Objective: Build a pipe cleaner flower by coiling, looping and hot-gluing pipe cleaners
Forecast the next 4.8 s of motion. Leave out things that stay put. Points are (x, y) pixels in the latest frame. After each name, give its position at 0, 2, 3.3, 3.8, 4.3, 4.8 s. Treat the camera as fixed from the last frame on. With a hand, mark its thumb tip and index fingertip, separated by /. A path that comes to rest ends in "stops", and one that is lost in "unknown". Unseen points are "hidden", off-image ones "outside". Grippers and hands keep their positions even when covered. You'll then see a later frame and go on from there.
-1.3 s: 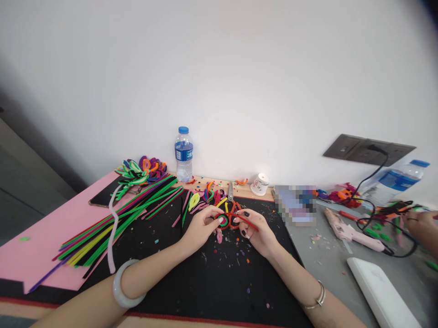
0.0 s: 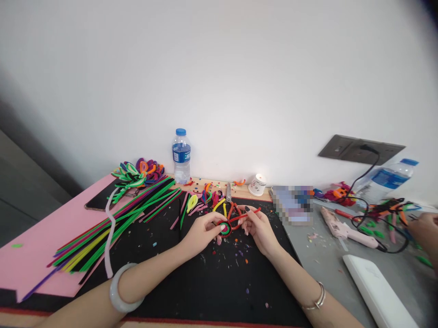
coiled pipe cleaner flower with red tail: (225, 228) (220, 218) (224, 224) stops
pink hot glue gun: (344, 230) (309, 202) (259, 225) stops
left hand: (225, 227)/(226, 223) (220, 215)/(219, 210) (225, 221)/(222, 216) stops
right hand: (248, 209)/(240, 208) (300, 211)/(295, 207) (253, 228)/(248, 235) stops

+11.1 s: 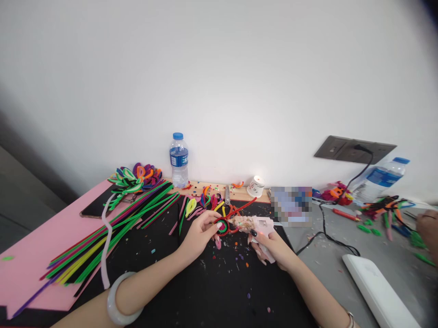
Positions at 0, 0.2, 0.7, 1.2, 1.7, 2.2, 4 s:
pink hot glue gun: (260, 229) (260, 229) (260, 229) (261, 229) (261, 229) (260, 230) (320, 220)
right hand: (253, 230)/(251, 241) (253, 230)/(251, 240) (253, 231)/(252, 241) (253, 231)/(252, 241) (252, 231)/(252, 241) (252, 232)/(252, 242) (321, 225)/(320, 225)

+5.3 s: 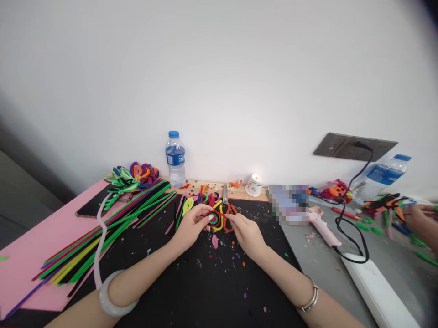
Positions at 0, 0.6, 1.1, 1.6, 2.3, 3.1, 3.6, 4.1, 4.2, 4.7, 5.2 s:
coiled pipe cleaner flower with red tail: (214, 219) (214, 219) (214, 219) (215, 221) (217, 222) (219, 225) stops
left hand: (214, 216)/(213, 212) (214, 217)/(213, 213) (214, 217)/(213, 214) (215, 219)/(215, 214) (217, 222)/(216, 216) (219, 225)/(216, 220) (220, 227)/(218, 219) (221, 228)/(219, 221) (220, 229)/(219, 220) (220, 232)/(221, 215) (221, 235)/(223, 220)
right hand: (233, 222)/(225, 217) (230, 226)/(221, 223) (228, 229)/(222, 228) (227, 231)/(223, 233) (227, 230)/(227, 238) (224, 229)/(226, 237) (226, 227)/(228, 235) (226, 227)/(230, 234) stops

